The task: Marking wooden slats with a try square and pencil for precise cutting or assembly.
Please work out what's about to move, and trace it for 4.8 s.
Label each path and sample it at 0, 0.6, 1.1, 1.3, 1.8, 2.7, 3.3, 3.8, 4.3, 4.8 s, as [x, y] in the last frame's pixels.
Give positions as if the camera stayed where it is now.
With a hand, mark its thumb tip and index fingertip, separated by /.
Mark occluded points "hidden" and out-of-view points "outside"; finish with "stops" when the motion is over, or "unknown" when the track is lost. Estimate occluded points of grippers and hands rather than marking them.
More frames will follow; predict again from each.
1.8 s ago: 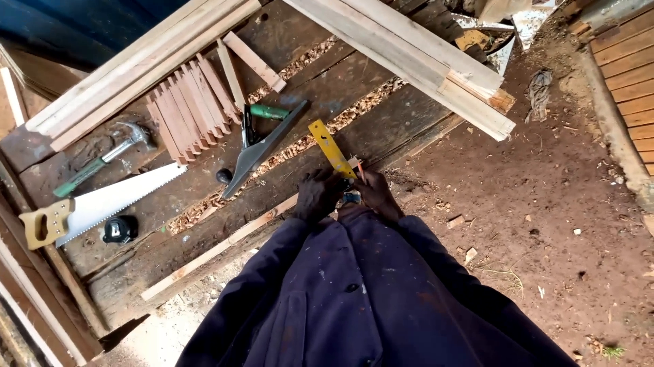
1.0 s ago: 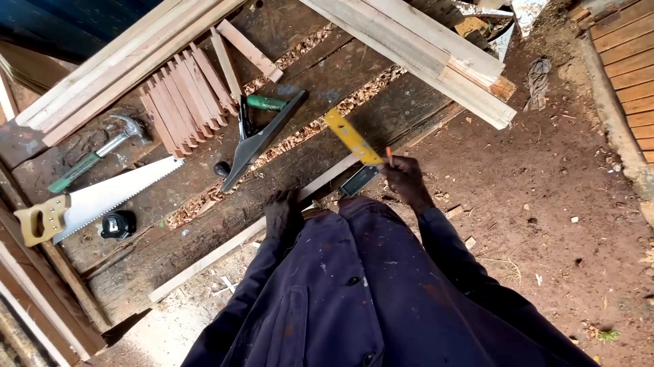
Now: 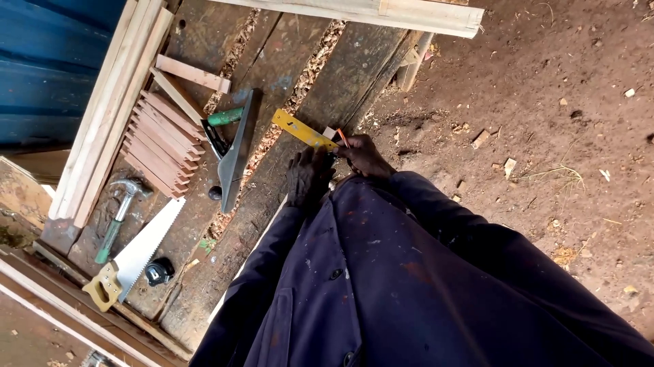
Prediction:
orange pencil: [342, 138] [343, 138] [350, 134] [378, 117] [364, 118] [329, 130] [337, 128] [346, 116] [343, 129] [343, 122]
long thin wooden slat: [270, 226] [270, 227] [270, 228] [271, 228] [264, 226] [255, 217] [258, 221] [258, 227] [272, 222] [282, 227]
left hand: [336, 173]/[325, 147] [335, 173]/[324, 148] [335, 173]/[324, 148] [334, 173]/[325, 148] [331, 167]/[322, 147] [324, 164]/[315, 139] [325, 173]/[319, 141] [323, 173]/[319, 143] [278, 208]/[276, 207] [252, 267]/[259, 259]
right hand: [336, 150]/[333, 147] [335, 150]/[333, 147] [339, 145]/[339, 144] [367, 118]/[356, 126] [351, 112]/[345, 118] [318, 131]/[312, 126] [321, 129]/[317, 125] [337, 119]/[342, 134] [339, 143]/[343, 142] [340, 138]/[340, 136]

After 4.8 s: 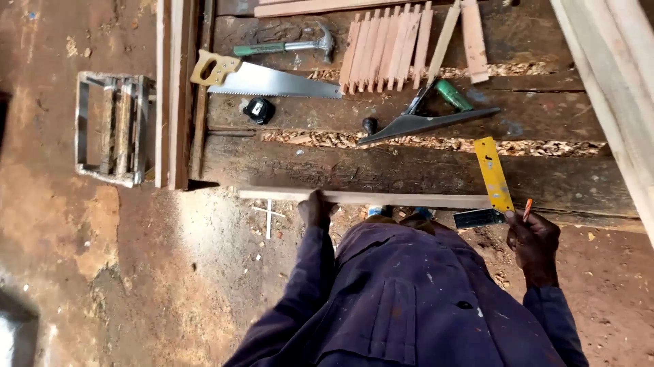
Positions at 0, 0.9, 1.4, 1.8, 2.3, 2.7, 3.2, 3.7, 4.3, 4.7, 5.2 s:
yellow try square with black handle: [495, 180] [545, 227] [527, 223] [512, 198] [481, 175] stops
orange pencil: [527, 210] [547, 271] [529, 265] [519, 235] [493, 205] [494, 200] [497, 204] [495, 202] [494, 203] [494, 203] [546, 225]
long thin wooden slat: [373, 199] [361, 177] [353, 180] [360, 174] [376, 182] [381, 185] [385, 186] [387, 185] [388, 184] [387, 184] [382, 181]
left hand: [323, 194]/[330, 194] [405, 170]/[397, 176] [408, 186]/[401, 180] [407, 187]/[408, 170] [441, 207]/[447, 181] [465, 215]/[486, 198] [464, 216]/[484, 197] stops
right hand: [508, 214]/[506, 212] [529, 258]/[525, 256] [510, 254]/[506, 255] [503, 229]/[498, 234] [481, 204]/[476, 206] [479, 197]/[477, 199] [485, 200]/[485, 199] [480, 200]/[480, 198] [479, 201]/[479, 198] [481, 200]/[483, 197] [541, 211]/[527, 208]

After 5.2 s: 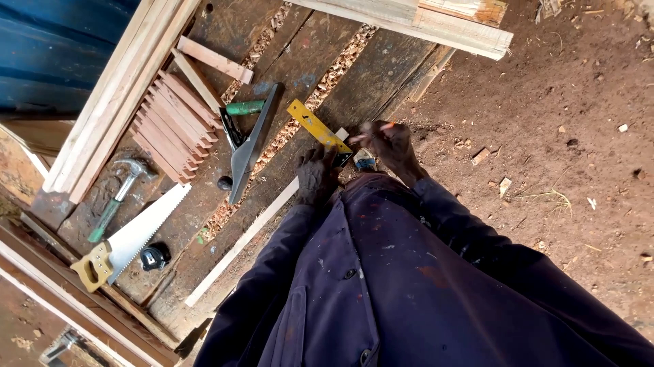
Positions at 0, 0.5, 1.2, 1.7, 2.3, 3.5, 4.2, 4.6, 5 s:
yellow try square with black handle: [321, 131] [320, 129] [322, 131] [354, 111] [330, 132] [323, 132] stops
orange pencil: [378, 129] [358, 144] [362, 126] [385, 124] [361, 140] [354, 142] [379, 122] [364, 134] [364, 136]
left hand: [342, 172]/[336, 146] [342, 171]/[336, 146] [343, 171]/[337, 146] [321, 169]/[317, 159] [328, 169]/[319, 159] [343, 173]/[336, 148] stops
right hand: [363, 126]/[357, 131] [345, 142]/[344, 135] [356, 132]/[359, 148] [374, 137]/[380, 144] [354, 151]/[361, 156] [345, 151]/[348, 155] [368, 126]/[363, 136] [351, 132]/[346, 128] [354, 135]/[350, 134]

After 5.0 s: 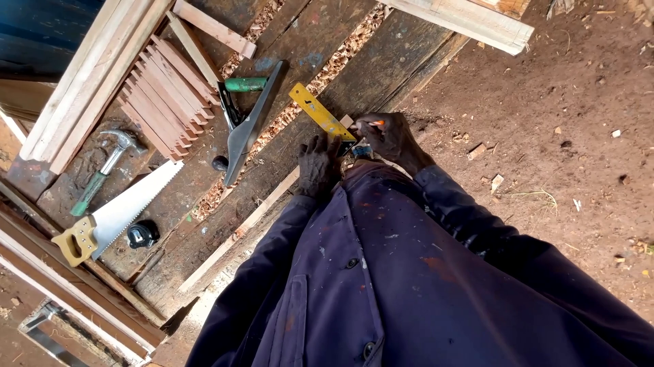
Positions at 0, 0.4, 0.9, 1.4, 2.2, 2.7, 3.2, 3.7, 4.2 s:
yellow try square with black handle: [325, 117] [325, 117] [330, 119] [355, 109] [328, 117] stops
orange pencil: [371, 123] [368, 125] [360, 129] [390, 119] [363, 129] [363, 130] [368, 129] [382, 118] [372, 125]
left hand: [341, 161]/[338, 137] [341, 160]/[339, 136] [341, 159]/[325, 136] [327, 166]/[318, 161] [352, 161]/[345, 135] [350, 161]/[344, 135] stops
right hand: [361, 121]/[356, 121] [358, 129]/[359, 134] [354, 140]/[364, 147] [380, 133]/[381, 133] [352, 138]/[352, 137] [351, 140]/[351, 138] [356, 137]/[358, 134] [372, 116]/[369, 115] [361, 124]/[357, 120]

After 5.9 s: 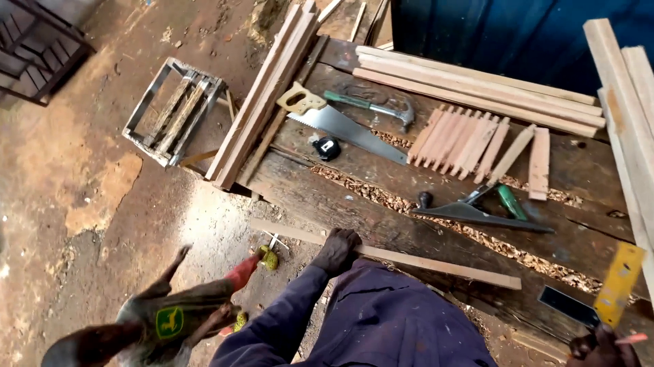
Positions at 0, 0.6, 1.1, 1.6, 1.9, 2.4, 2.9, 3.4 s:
yellow try square with black handle: [616, 291] [564, 263] [523, 240] [508, 240] [510, 243] [499, 241] [497, 246] [416, 212]
orange pencil: [629, 339] [577, 308] [534, 281] [506, 283] [508, 287] [497, 279] [494, 284] [440, 237]
long thin wooden slat: [383, 254] [335, 137] [278, 115] [269, 96] [251, 94] [262, 95] [258, 78] [253, 84]
left hand: [356, 254]/[358, 245] [307, 177]/[303, 173] [266, 145]/[265, 154] [258, 130]/[252, 136] [251, 113]/[242, 112] [261, 114]/[248, 109] [260, 96]/[237, 94] [339, 137]/[334, 132]

